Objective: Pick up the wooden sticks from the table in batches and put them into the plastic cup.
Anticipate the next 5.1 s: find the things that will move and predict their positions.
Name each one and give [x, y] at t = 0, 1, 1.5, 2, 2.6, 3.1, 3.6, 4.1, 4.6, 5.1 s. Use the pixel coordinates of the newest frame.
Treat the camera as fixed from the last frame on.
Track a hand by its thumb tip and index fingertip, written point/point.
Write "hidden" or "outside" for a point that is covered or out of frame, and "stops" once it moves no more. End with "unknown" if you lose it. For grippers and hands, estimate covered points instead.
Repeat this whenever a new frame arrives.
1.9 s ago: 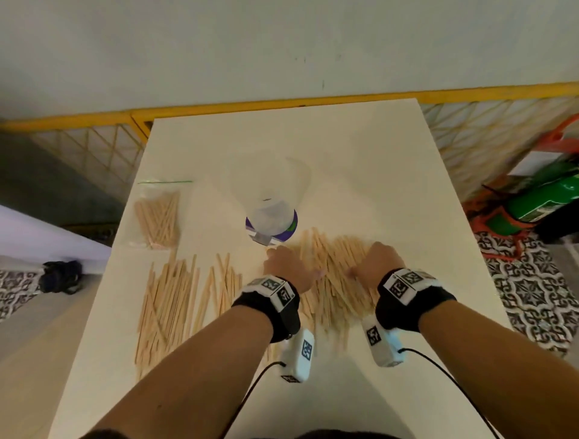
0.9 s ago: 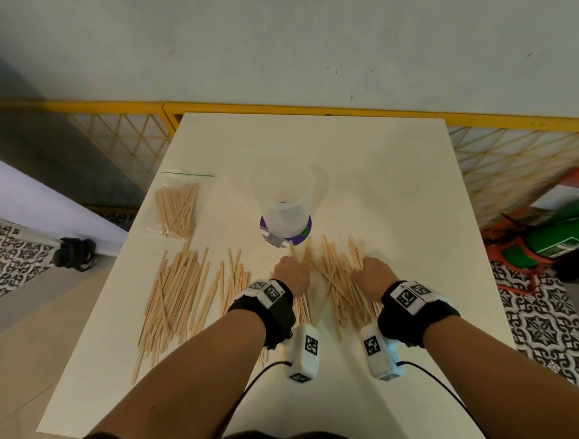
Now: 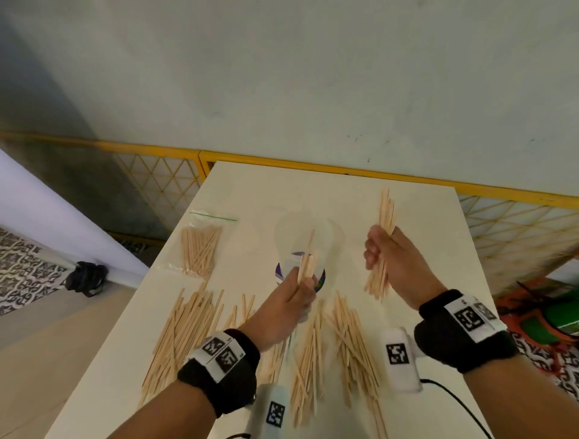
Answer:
bunch of wooden sticks: [302, 282] [302, 206] [306, 236] hidden hidden hidden hidden hidden hidden hidden
bunch of wooden sticks: [382, 246] [319, 222] [312, 234] hidden hidden hidden hidden hidden hidden hidden
thin bunch of wooden sticks: [309, 362] [309, 362] [309, 362] [309, 362] [321, 349] [320, 337] [292, 299] [288, 172] [303, 216] [302, 219]
bunch of wooden sticks: [355, 351] [355, 351] [355, 351] [355, 351] [358, 340] [356, 336] [369, 289] [334, 113] [306, 190] [301, 210]
left hand: [315, 275]/[315, 285] [310, 200]/[310, 211] [311, 230]/[300, 212] [340, 306]/[308, 313] [322, 349]/[309, 332] [317, 346]/[310, 339] [299, 287]/[304, 293] [287, 163]/[300, 168] [305, 203]/[302, 213] [299, 208]/[304, 204]
right hand: [372, 225]/[372, 241] [308, 227]/[313, 227] [313, 236]/[326, 209] [343, 332]/[374, 319] [358, 351]/[368, 335] [358, 347]/[366, 335] [364, 292]/[363, 295] [331, 129]/[326, 124] [309, 200]/[307, 201] [304, 223]/[312, 221]

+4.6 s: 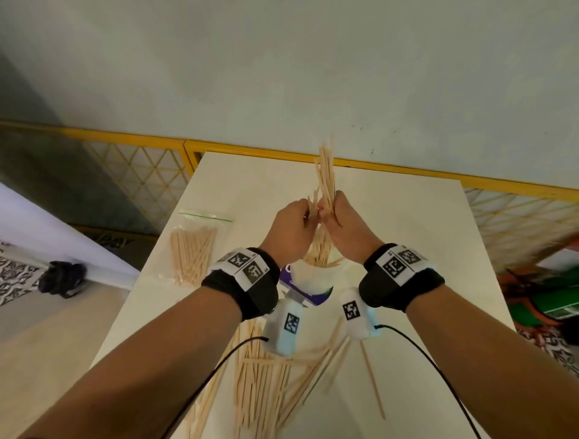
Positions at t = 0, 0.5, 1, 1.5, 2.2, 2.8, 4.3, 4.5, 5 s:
thin bunch of wooden sticks: [313, 222] [313, 225] [320, 241] hidden hidden hidden hidden hidden hidden
bunch of wooden sticks: [327, 199] [319, 221] [329, 240] hidden hidden hidden hidden hidden hidden
bunch of wooden sticks: [259, 380] [259, 380] [259, 380] [259, 380] [268, 386] [269, 368] [238, 305] [235, 221] [297, 185]
few wooden sticks: hidden hidden hidden [323, 377] [319, 395] [335, 373] [321, 353] [366, 272] [344, 191]
left hand: [317, 208]/[313, 219] [311, 214]/[315, 209] [312, 226]/[315, 225] [298, 244]/[284, 250] [302, 388]/[257, 335] [269, 368]/[264, 350] [258, 289]/[267, 293] [259, 217]/[265, 230] [310, 184]/[313, 192]
right hand: [322, 205]/[320, 206] [316, 231]/[323, 226] [324, 252]/[336, 245] [363, 278]/[371, 280] [308, 368]/[340, 331] [332, 376]/[347, 348] [328, 328]/[316, 342] [366, 238]/[354, 248] [336, 197]/[331, 194]

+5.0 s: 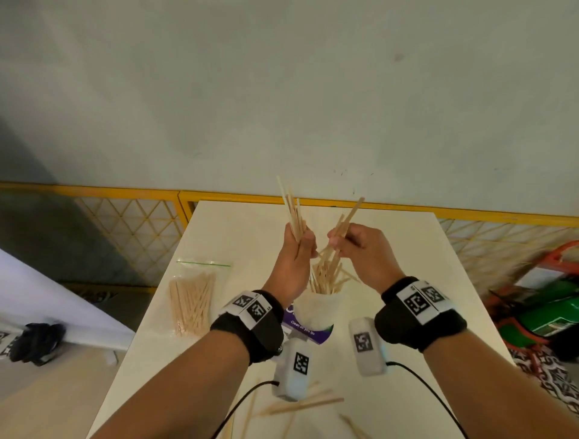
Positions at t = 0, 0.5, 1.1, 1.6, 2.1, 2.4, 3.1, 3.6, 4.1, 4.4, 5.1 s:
bunch of wooden sticks: [298, 231] [306, 241] [317, 253] [329, 263] [328, 277] [328, 277] [328, 277] hidden hidden hidden hidden
few wooden sticks: [342, 235] [327, 260] [327, 275] hidden hidden hidden hidden hidden hidden hidden hidden
few wooden sticks: [303, 403] [303, 403] [303, 403] [303, 403] [303, 403] [303, 403] [298, 410] [333, 367] [340, 329] [341, 332] [297, 353]
few wooden sticks: [355, 428] [355, 428] [355, 428] [355, 428] [355, 428] [355, 428] outside [408, 313] [383, 279] [377, 293] [346, 420]
single wooden stick: hidden hidden [377, 281] [377, 281] [377, 281] [377, 281] [377, 281] [377, 281] [382, 278] [369, 289] hidden
single wooden stick: hidden hidden hidden hidden hidden hidden hidden hidden [352, 420] [352, 420] [330, 436]
left hand: [308, 228]/[311, 235] [313, 239]/[317, 241] [325, 254]/[325, 252] [336, 266]/[331, 264] [330, 280]/[318, 239] [303, 374]/[289, 352] [283, 419]/[283, 410] [325, 380]/[332, 395] [330, 343]/[339, 359] [337, 344]/[348, 346] [288, 364]/[311, 366]
right hand: [331, 238]/[327, 236] [324, 267]/[320, 267] [319, 276]/[320, 253] [341, 233]/[330, 225] [330, 260]/[340, 231] [356, 408]/[366, 377] outside [405, 317]/[404, 317] [378, 281]/[377, 277] [383, 299]/[380, 286] outside

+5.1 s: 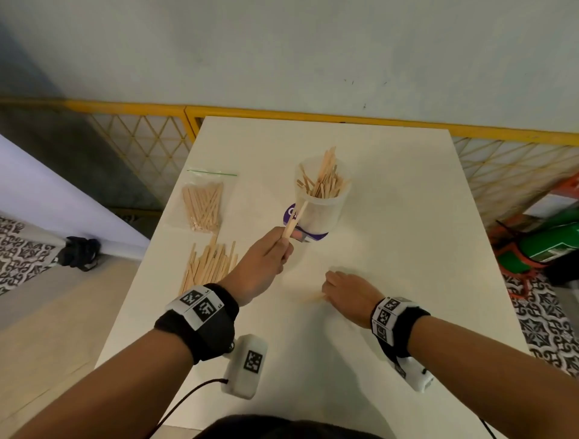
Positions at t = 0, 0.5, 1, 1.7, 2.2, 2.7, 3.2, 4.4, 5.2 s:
few wooden sticks: [291, 226] [289, 133] [312, 158] [312, 179] hidden hidden hidden hidden hidden
few wooden sticks: [335, 293] [383, 117] [345, 153] [324, 176] hidden hidden hidden hidden hidden
large bundle of wooden sticks: [210, 267] [210, 267] [210, 267] [210, 267] [205, 290] [214, 276] [225, 280] [208, 170] [152, 250]
left hand: [284, 234]/[304, 237] [291, 140]/[304, 147] [315, 165]/[314, 167] [319, 171]/[312, 161] [218, 275]/[169, 263] [225, 297]/[204, 282] [210, 292]/[210, 282] [213, 177]/[214, 199] [169, 252]/[166, 266]
right hand: [343, 312]/[337, 306] [376, 120]/[359, 117] [340, 155]/[330, 157] [324, 179]/[327, 166] [234, 279]/[258, 287] [220, 284]/[217, 281] [233, 287]/[215, 263] [219, 216]/[207, 229] [199, 299]/[195, 287]

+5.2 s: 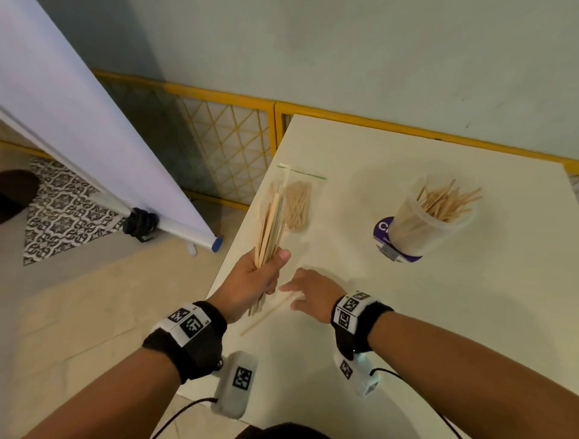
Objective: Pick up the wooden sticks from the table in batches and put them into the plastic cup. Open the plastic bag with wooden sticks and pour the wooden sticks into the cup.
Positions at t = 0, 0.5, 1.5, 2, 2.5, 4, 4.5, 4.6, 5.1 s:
large bundle of wooden sticks: [268, 246] [261, 251] [432, 235] [439, 244] hidden hidden hidden [423, 212] [423, 212]
single wooden stick: [269, 313] [314, 273] hidden hidden hidden hidden hidden hidden hidden
left hand: [289, 252]/[281, 265] [279, 256]/[274, 279] [451, 255]/[434, 262] [467, 226]/[457, 245] unknown
right hand: [290, 302]/[283, 287] [320, 277]/[312, 278] [495, 124]/[471, 117] [429, 176]/[417, 191] unknown

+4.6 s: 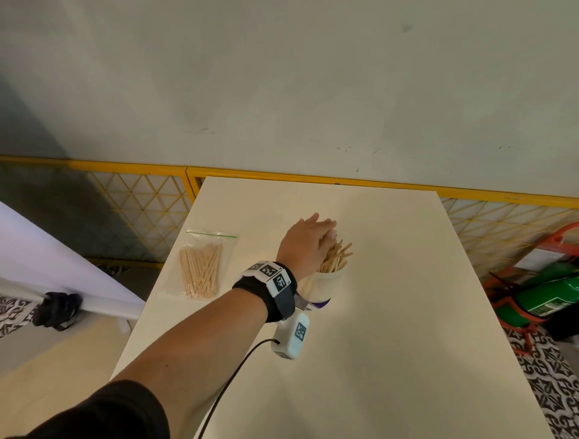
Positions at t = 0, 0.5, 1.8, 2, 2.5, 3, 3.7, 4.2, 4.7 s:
zip bag of wooden sticks: [202, 267] [202, 267] [288, 328] [313, 346] [331, 320] [332, 324] [326, 343] [342, 304] [299, 268]

